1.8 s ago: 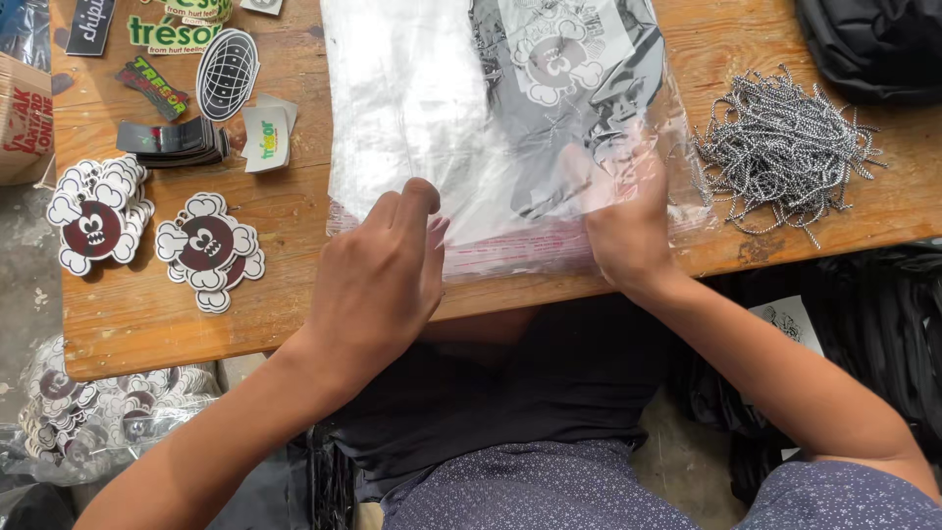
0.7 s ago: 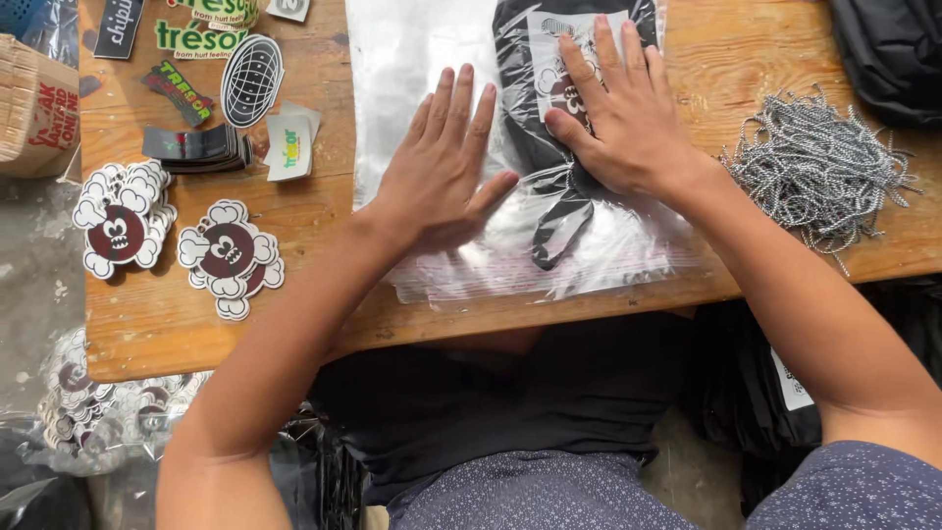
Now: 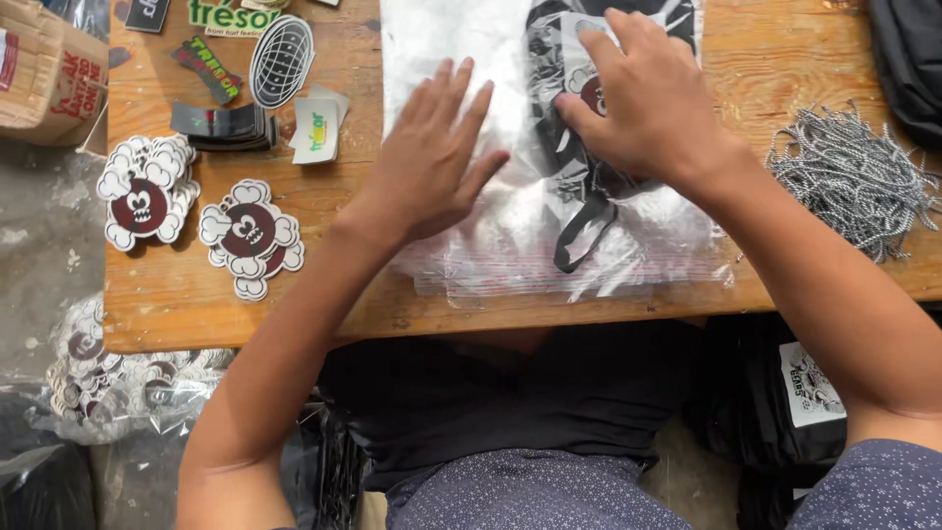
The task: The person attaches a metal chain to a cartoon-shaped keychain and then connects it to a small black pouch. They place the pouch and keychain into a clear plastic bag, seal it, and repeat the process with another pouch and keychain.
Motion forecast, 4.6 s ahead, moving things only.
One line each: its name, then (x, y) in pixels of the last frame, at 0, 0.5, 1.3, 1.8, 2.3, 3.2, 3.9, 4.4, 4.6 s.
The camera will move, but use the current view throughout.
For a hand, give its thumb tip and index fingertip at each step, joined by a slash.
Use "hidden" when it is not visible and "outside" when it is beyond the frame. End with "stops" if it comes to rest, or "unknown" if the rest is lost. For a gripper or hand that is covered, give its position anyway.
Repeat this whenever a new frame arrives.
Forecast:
clear plastic bag: (542, 135) (542, 135) (542, 135) (542, 135) (565, 128) (567, 128) (562, 148) (555, 144) (555, 141)
small white tresor sticker: (315, 130) (315, 130) (317, 129) (624, 175) (657, 298) (635, 39) (633, 49) stops
left hand: (507, 156)/(491, 85) (291, 188)/(274, 143) (282, 172)/(272, 135) (578, 279)/(567, 199) (573, 200)/(588, 180) (579, 218)/(629, 190) (436, 298)/(496, 222) (461, 270)/(512, 229) (456, 260)/(508, 225)
right hand: (557, 105)/(581, 35) (337, 172)/(331, 130) (326, 140)/(330, 145) (652, 204)/(638, 190) (701, 341)/(687, 287) (558, 141)/(645, 52) (751, 282)/(767, 246) (723, 250)/(679, 219) (733, 249)/(683, 212)

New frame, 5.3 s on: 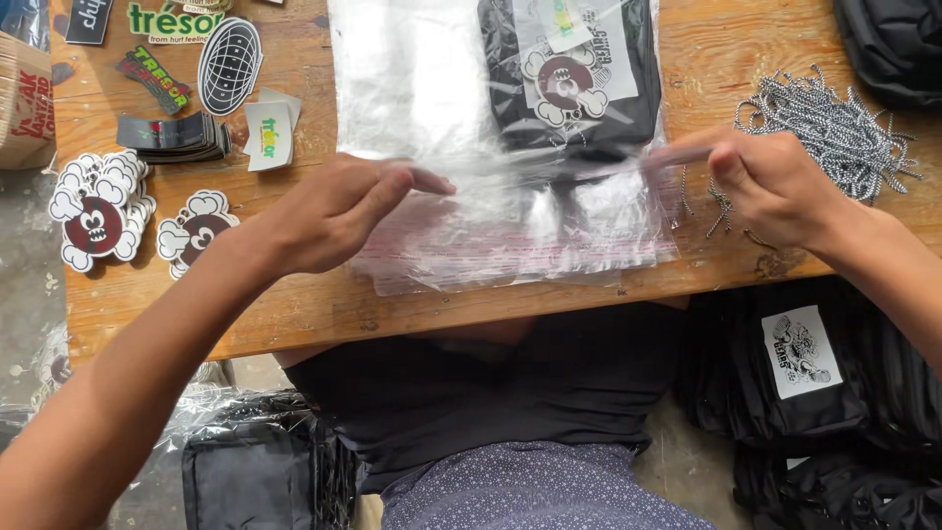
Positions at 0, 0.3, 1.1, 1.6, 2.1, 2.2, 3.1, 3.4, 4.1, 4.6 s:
black pouch with white cartoon patch: (571, 66) (571, 66) (571, 66) (571, 66) (571, 66) (571, 66) (573, 62) (567, 56) (759, 33) (617, 130)
clear plastic bag: (497, 91) (500, 69) (499, 74) (498, 79) (496, 82) (499, 79) (497, 78) (497, 69) (743, 41) (617, 119)
left hand: (409, 174)/(448, 190) (410, 98)/(423, 128) (412, 95)/(395, 121) (401, 121)/(397, 81) (504, 186)/(482, 89) (504, 191)/(470, 88) (483, 155)/(466, 106) (493, 128)/(466, 97) unknown
right hand: (709, 154)/(655, 159) (713, 77)/(687, 111) (662, 76)/(668, 100) (650, 88)/(662, 81) (629, 106)/(637, 94) (622, 122)/(639, 86) (617, 137)/(645, 81) (549, 174)/(630, 54) (879, 6)/outside (764, 142)/(751, 135)

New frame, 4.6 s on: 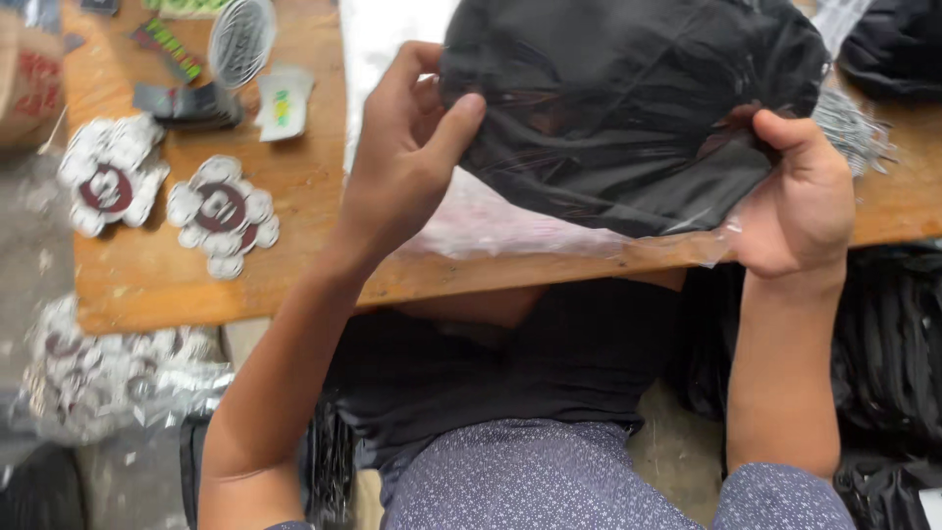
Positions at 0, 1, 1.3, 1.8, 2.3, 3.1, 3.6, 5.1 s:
black pouch with white cartoon patch: (626, 110) outside (252, 459) (249, 447) (249, 447) (249, 447) hidden hidden
clear plastic bag: (626, 100) (194, 525) (226, 456) (216, 448) (216, 448) (216, 448) hidden hidden
black pouch with white cartoon patch: hidden hidden hidden hidden hidden (801, 374) (801, 374) (707, 75)
left hand: (479, 99)/(471, 85) outside outside outside (230, 528)/outside (589, 329)/(593, 315) (843, 365)/(862, 331) (634, 96)/(672, 79)
right hand: (763, 120)/(751, 112) (157, 527)/(175, 508) (188, 458)/(175, 430) (197, 485)/(148, 464) (206, 470)/(161, 447) (683, 328)/(672, 312) (870, 432)/(868, 435) (877, 114)/(884, 124)

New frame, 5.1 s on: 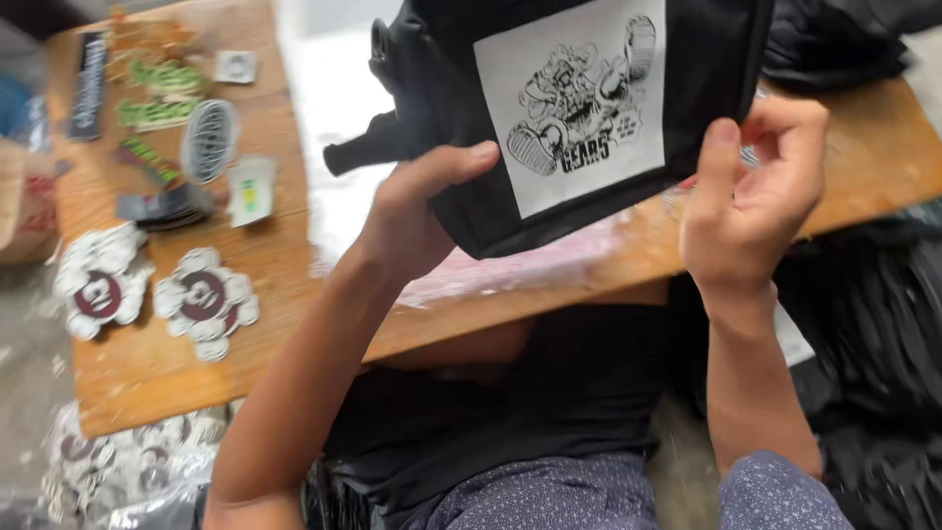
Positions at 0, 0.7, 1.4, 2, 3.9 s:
black pouch with white cartoon patch: (574, 110) (386, 61) (440, 54) (443, 95) (443, 95)
left hand: (491, 145)/(539, 120) (277, 67)/(361, 29) (326, 92)/(373, 80) (394, 110)/(368, 101) (528, 138)/(533, 130)
right hand: (728, 120)/(745, 126) (449, 24)/outside outside (542, 8)/(550, 1) unknown

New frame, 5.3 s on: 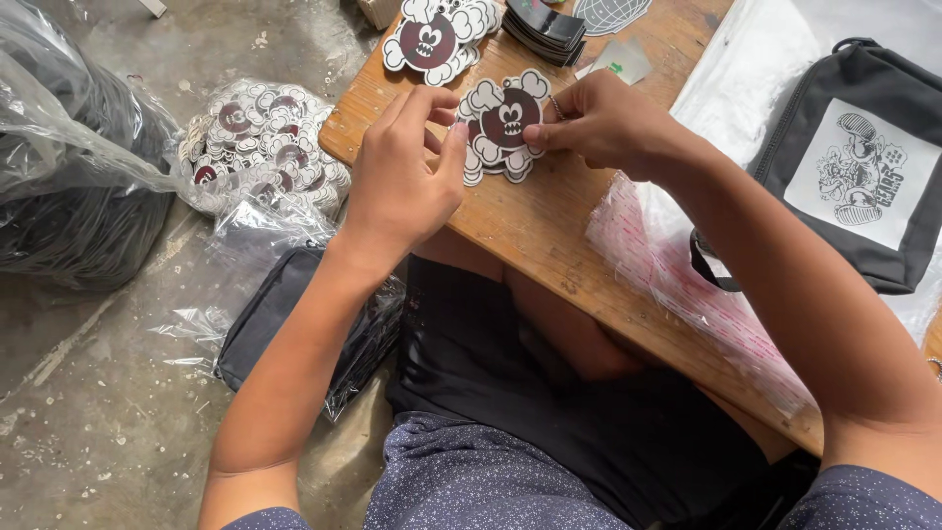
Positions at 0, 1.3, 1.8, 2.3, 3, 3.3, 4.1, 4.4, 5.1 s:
black pouch with white cartoon patch: (857, 174) (857, 174) (857, 174) (857, 174) (857, 174) (857, 174) (881, 184) (880, 186) (898, 183)
metal ball chain: (555, 109) outside outside outside outside outside hidden hidden (892, 272)
cartoon skull-and-bones keychain: (508, 118) outside outside outside outside outside outside outside outside
left hand: (461, 128)/(458, 110) outside (916, 176)/outside (917, 183)/outside (874, 184)/outside (885, 199)/outside (857, 254)/(888, 261) (883, 256)/(829, 255) (875, 252)/(859, 258)
right hand: (521, 136)/(560, 149) outside outside outside outside outside (856, 300)/(865, 303) (862, 282)/(881, 290) (890, 284)/(903, 270)

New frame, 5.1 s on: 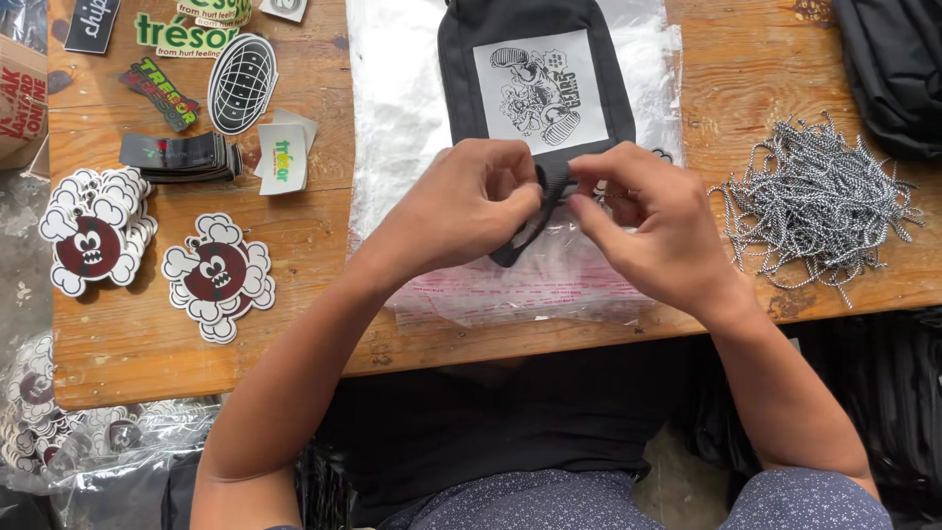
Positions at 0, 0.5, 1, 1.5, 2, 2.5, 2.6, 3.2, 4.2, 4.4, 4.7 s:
metal ball chain: (567, 191) (575, 201) (570, 188) (570, 170) (566, 145) (555, 144) (552, 142) (551, 144) (542, 161) (543, 169) (546, 171)
cartoon skull-and-bones keychain: (626, 191) (593, 204) (585, 203) (571, 206) (578, 204) (575, 202) (574, 201) (570, 208) (556, 219) stops
left hand: (529, 195)/(517, 212) (560, 155)/(547, 173) (557, 162)/(552, 152) (559, 160)/(559, 164) (555, 151)/(554, 158) (557, 150)/(559, 154) (557, 149)/(556, 156) (545, 139)/(544, 149) (539, 155)/(534, 169) (527, 166)/(515, 179) (537, 162)/(523, 180)
right hand: (575, 200)/(570, 186) (604, 214)/(602, 194) (599, 192)/(585, 193) (599, 177)/(588, 169) (579, 132)/(583, 127) (568, 143)/(570, 137) (565, 142)/(566, 137) (565, 141)/(562, 137) (547, 149)/(552, 155) (551, 163)/(565, 164) (556, 171)/(576, 179)

